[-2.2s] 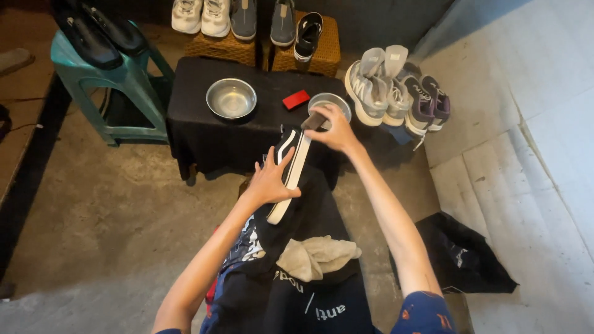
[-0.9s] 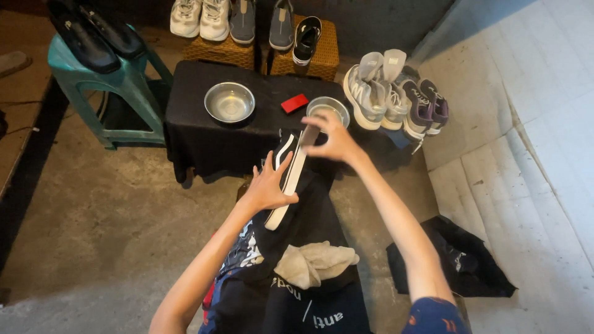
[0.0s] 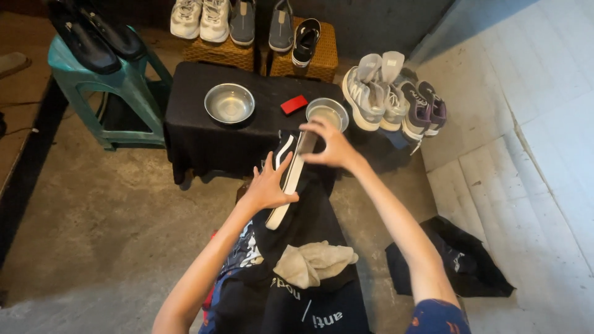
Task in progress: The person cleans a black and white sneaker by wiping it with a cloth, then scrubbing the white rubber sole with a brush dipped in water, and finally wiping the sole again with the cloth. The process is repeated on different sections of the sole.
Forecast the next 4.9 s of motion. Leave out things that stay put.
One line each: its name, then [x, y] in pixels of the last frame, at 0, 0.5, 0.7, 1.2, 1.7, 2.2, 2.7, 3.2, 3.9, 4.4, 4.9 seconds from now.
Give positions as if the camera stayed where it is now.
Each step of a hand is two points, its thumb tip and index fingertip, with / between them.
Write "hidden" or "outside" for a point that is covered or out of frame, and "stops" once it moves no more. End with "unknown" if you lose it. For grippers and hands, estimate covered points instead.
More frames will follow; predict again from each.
wooden scrub brush: [307, 142] [308, 144] [310, 132] [312, 131] [307, 137] [301, 150] [301, 165] [302, 176] [312, 133] [311, 142] [309, 148]
right hand: [302, 162]/[300, 126] [302, 166]/[301, 129] [300, 149]/[304, 117] [303, 149]/[308, 118] [298, 155]/[302, 122] [296, 170]/[295, 136] [297, 185]/[296, 150] [297, 196]/[298, 162] [302, 149]/[309, 120] [301, 161]/[307, 130] [302, 166]/[305, 133]

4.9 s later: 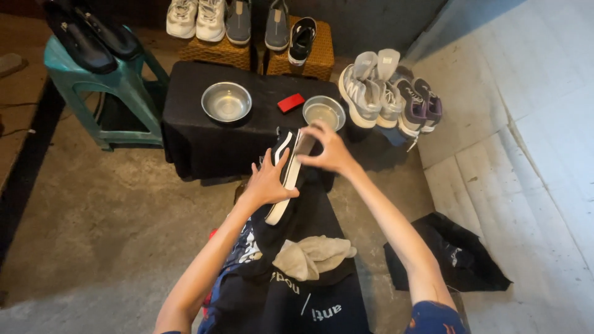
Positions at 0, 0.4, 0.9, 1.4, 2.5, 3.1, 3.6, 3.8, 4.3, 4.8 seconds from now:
wooden scrub brush: [305, 145] [293, 173] [302, 149] [303, 139] [300, 133] [309, 130] [305, 148] [295, 173] [301, 162] [303, 154]
right hand: [299, 162]/[301, 130] [286, 193]/[284, 161] [293, 167]/[297, 136] [294, 157]/[299, 126] [293, 149]/[294, 119] [299, 143]/[305, 116] [296, 166]/[301, 133] [288, 193]/[288, 159] [292, 181]/[295, 148] [294, 172]/[299, 142]

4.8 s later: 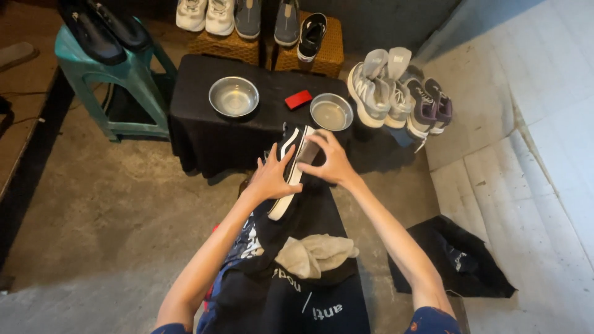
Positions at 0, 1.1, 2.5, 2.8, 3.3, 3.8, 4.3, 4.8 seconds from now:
wooden scrub brush: [309, 151] [297, 165] [307, 151] [299, 167] [307, 156] [301, 160] [300, 168] [309, 148]
right hand: [299, 169]/[306, 138] [290, 189]/[291, 154] [298, 172]/[300, 139] [292, 188]/[293, 154] [299, 175]/[303, 142] [295, 181]/[298, 148] [293, 188]/[294, 155] [301, 167]/[307, 137]

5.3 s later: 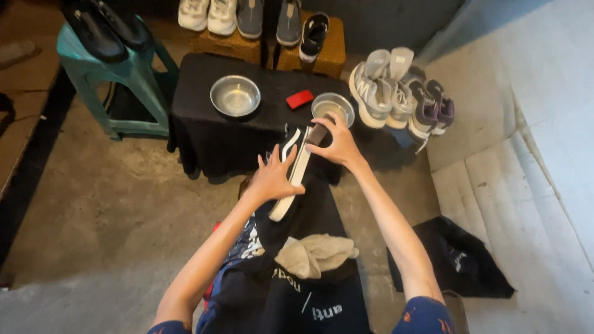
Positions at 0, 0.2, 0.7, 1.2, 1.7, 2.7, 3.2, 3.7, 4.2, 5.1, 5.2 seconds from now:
wooden scrub brush: [316, 134] [301, 171] [305, 158] [319, 120] [341, 126] [306, 110] stops
beige-grey cloth: [315, 255] [315, 255] [315, 255] [315, 255] [315, 255] [315, 255] [304, 258] [323, 192] [304, 135] [309, 155] [313, 156]
right hand: [306, 149]/[313, 120] [292, 191]/[294, 158] [294, 176]/[301, 147] [307, 132]/[317, 109] [324, 142]/[339, 115] [302, 133]/[308, 112] [303, 242]/[298, 228] [335, 176]/[341, 158] [300, 144]/[307, 134] [303, 118]/[313, 120] [308, 117]/[318, 119]

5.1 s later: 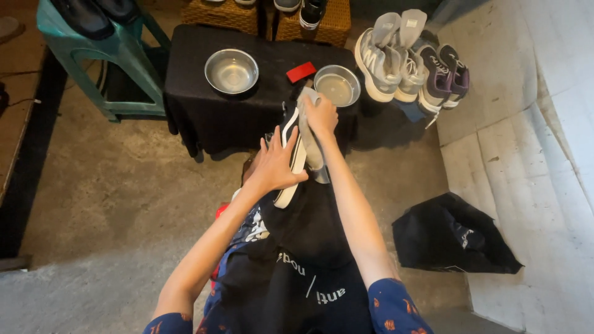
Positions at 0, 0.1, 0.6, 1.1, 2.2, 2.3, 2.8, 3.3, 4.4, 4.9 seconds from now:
black and white sneaker: [288, 155] [288, 155] [292, 155] [291, 155] [291, 155] [291, 155] [290, 154] [289, 155] [301, 146] [299, 146]
beige-grey cloth: [311, 135] [315, 136] [321, 137] [315, 127] [325, 170] [320, 157] [318, 191] [316, 236] stops
left hand: [307, 179]/[297, 127] [307, 181]/[298, 128] [310, 182]/[306, 130] [309, 178]/[301, 128] [304, 181]/[296, 127] [306, 183]/[297, 128] [298, 182]/[293, 127] [300, 179]/[290, 127] [317, 165]/[314, 102] [315, 159]/[317, 102]
right hand: [304, 95]/[314, 96] [309, 94]/[320, 95] [316, 101]/[320, 106] [310, 118]/[314, 105] [330, 148]/[324, 132] [319, 144]/[324, 121] [308, 175]/[300, 173] [304, 218]/[300, 194] [296, 163]/[309, 118] [365, 104]/[340, 87]

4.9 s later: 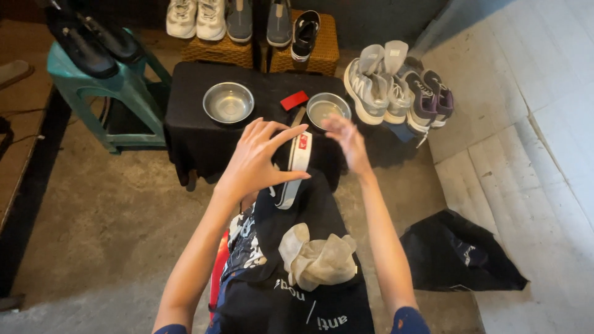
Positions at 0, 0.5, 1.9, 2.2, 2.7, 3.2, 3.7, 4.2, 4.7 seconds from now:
black and white sneaker: [291, 169] [289, 160] [300, 138] [303, 144] [302, 154] [302, 162] [297, 171] [292, 166] [297, 153]
beige-grey cloth: [317, 258] [317, 258] [299, 185] [308, 193] [308, 180] [310, 185] [335, 190] [313, 241] [313, 241]
left hand: [307, 181]/[306, 128] [302, 178]/[301, 120] [312, 151]/[301, 104] [316, 144]/[308, 104] [325, 175]/[315, 112] [323, 182]/[314, 124] [309, 187]/[301, 122] [297, 186]/[303, 122] [301, 173]/[312, 116]
right hand: [353, 127]/[329, 113] [325, 115]/[302, 110] [307, 176]/[306, 174] [344, 175]/[338, 157] [330, 126]/[323, 124] [312, 142]/[316, 130] [363, 161]/[365, 151] [317, 151]/[312, 147] [288, 134]/[294, 107]

